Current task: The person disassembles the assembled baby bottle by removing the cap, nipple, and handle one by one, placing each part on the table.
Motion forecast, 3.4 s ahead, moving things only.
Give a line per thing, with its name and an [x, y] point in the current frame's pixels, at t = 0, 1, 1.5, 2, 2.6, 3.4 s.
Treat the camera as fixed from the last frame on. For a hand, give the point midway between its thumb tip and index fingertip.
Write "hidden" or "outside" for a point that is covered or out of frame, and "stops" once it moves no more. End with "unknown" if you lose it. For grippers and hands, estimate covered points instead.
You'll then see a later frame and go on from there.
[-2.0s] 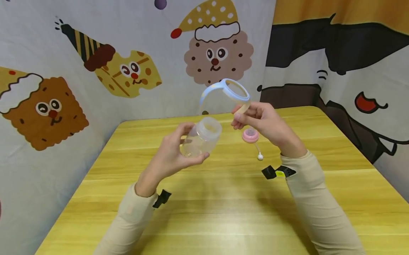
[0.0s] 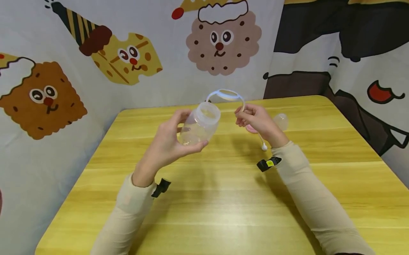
clear baby bottle body: [200, 125] [196, 122] [197, 122] [198, 123] [183, 117] [183, 119]
white bottle handle ring: [227, 95] [225, 116] [224, 117] [228, 118] stops
left hand: [202, 130] [199, 127] [199, 126] [195, 127] [184, 119] [183, 116]
right hand: [237, 114] [235, 131] [237, 129] unknown

